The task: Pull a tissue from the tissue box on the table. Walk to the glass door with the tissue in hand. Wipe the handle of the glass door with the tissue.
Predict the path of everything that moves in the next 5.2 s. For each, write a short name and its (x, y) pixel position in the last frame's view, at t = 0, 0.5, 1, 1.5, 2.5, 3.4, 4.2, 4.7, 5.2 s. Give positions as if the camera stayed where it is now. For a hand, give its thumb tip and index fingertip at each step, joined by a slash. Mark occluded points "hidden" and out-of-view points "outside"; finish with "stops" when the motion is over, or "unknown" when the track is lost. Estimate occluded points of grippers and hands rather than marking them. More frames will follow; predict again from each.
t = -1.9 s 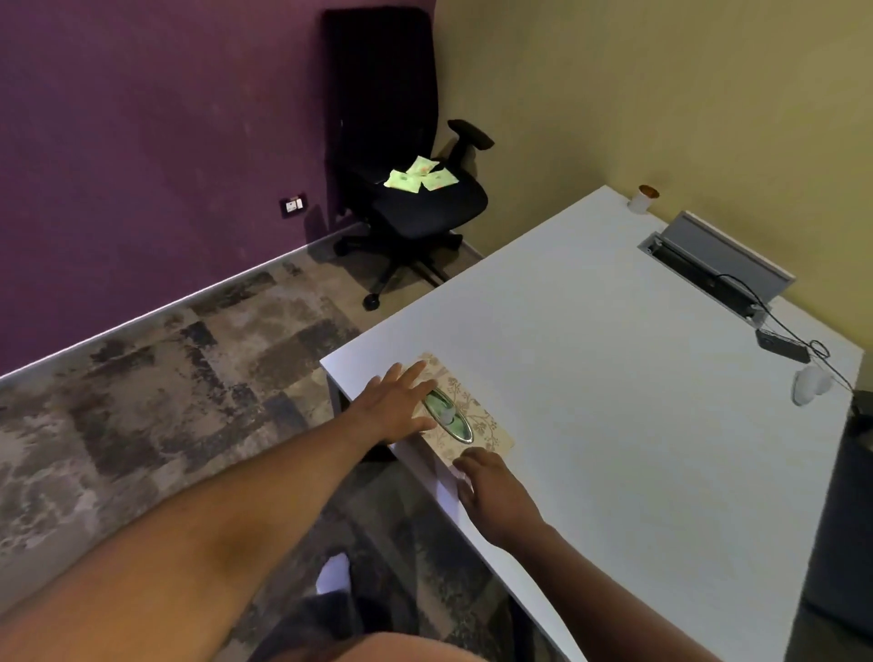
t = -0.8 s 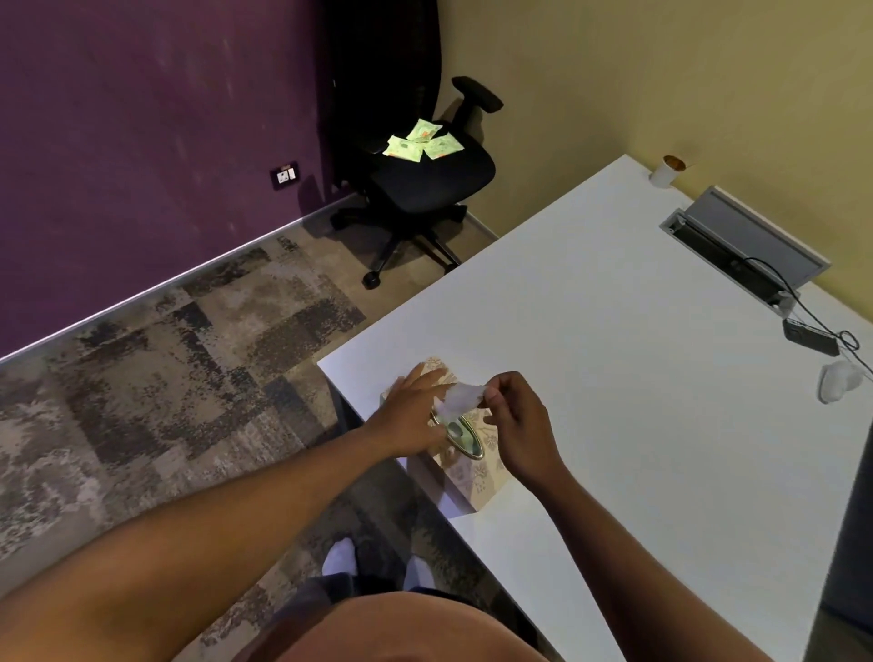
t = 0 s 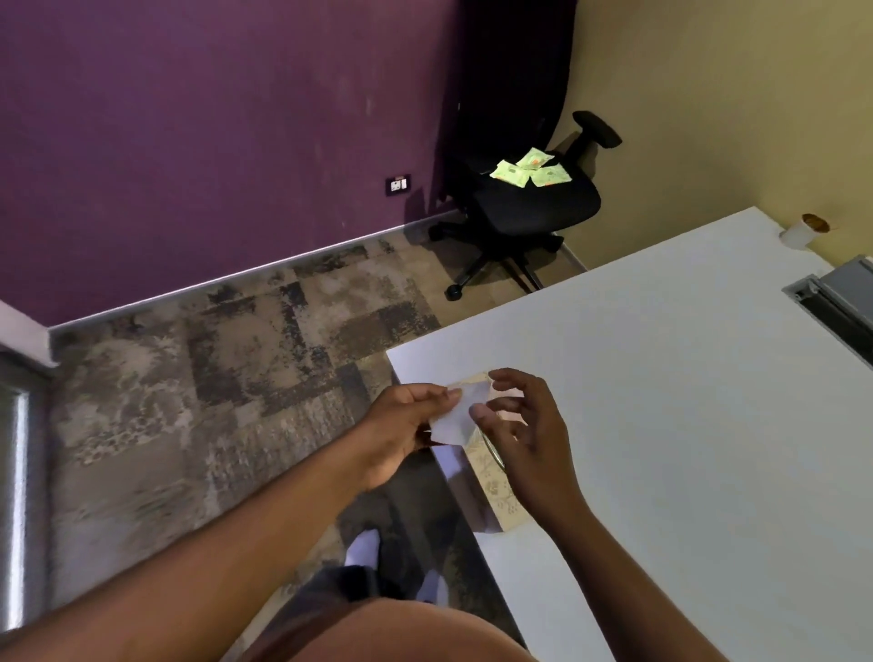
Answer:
white paper tissue: (457, 415) (376, 415) (201, 375) outside outside outside outside outside outside
left hand: (454, 396)/(464, 405) (352, 390)/(364, 405) (119, 393)/(125, 405) outside outside outside outside unknown
right hand: (472, 413)/(487, 382) (372, 415)/(361, 408) (156, 318)/(148, 329) outside outside outside outside outside outside

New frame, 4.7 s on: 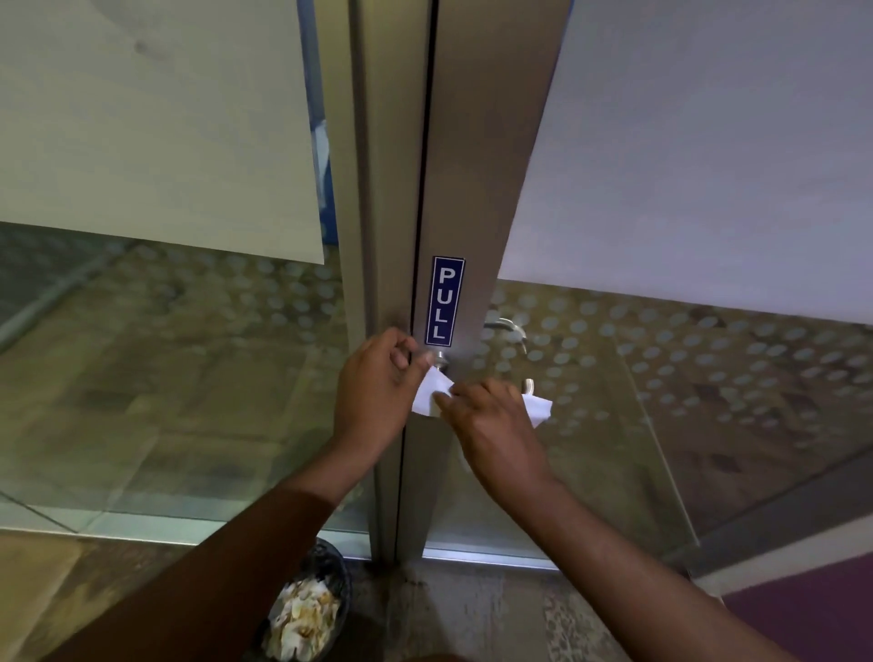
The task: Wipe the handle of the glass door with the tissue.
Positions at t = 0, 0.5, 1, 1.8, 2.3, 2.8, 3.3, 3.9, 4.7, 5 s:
white paper tissue: (442, 393) (440, 383) (436, 387) (459, 399) (490, 400) (533, 390) (521, 386) (522, 396) (446, 406) (459, 409)
left hand: (429, 356)/(417, 357) (464, 304)/(481, 219) (460, 309)/(483, 224) stops
right hand: (463, 428)/(446, 404) (453, 409)/(441, 391) (448, 408)/(444, 405) (479, 408)/(462, 401) (491, 413)/(493, 400) (534, 392)/(549, 387) (524, 383)/(536, 379) (525, 382)/(531, 381) (465, 417)/(456, 395) (468, 419)/(456, 399)

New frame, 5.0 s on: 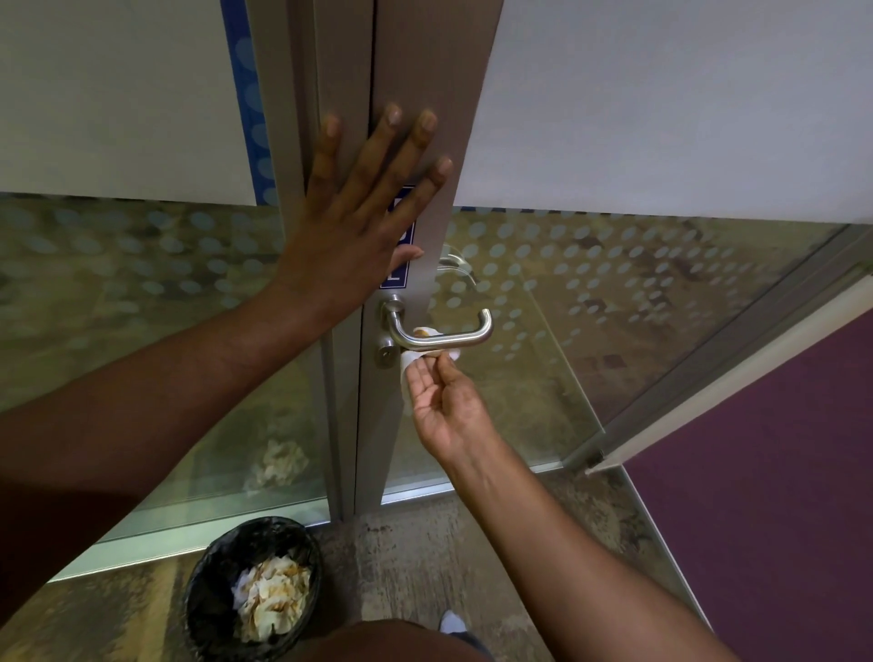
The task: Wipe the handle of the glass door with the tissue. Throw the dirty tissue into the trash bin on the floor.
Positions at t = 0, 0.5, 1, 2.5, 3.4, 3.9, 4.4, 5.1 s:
white paper tissue: (424, 349) (398, 353) (481, 328) (397, 413) (366, 437) (341, 496) (214, 556) (126, 566)
left hand: (411, 242)/(438, 148) (414, 242)/(439, 147) (414, 244)/(441, 147) (378, 414)/(398, 399) (371, 437)/(348, 411) (331, 506)/(324, 488) (220, 549)/(189, 546) (87, 597)/(87, 573)
right hand: (435, 358)/(420, 340) (427, 359)/(414, 342) (493, 331)/(478, 319) (432, 405)/(421, 396) (395, 422)/(403, 396) (345, 473)/(359, 461) (247, 535)/(210, 538) (162, 569)/(148, 555)

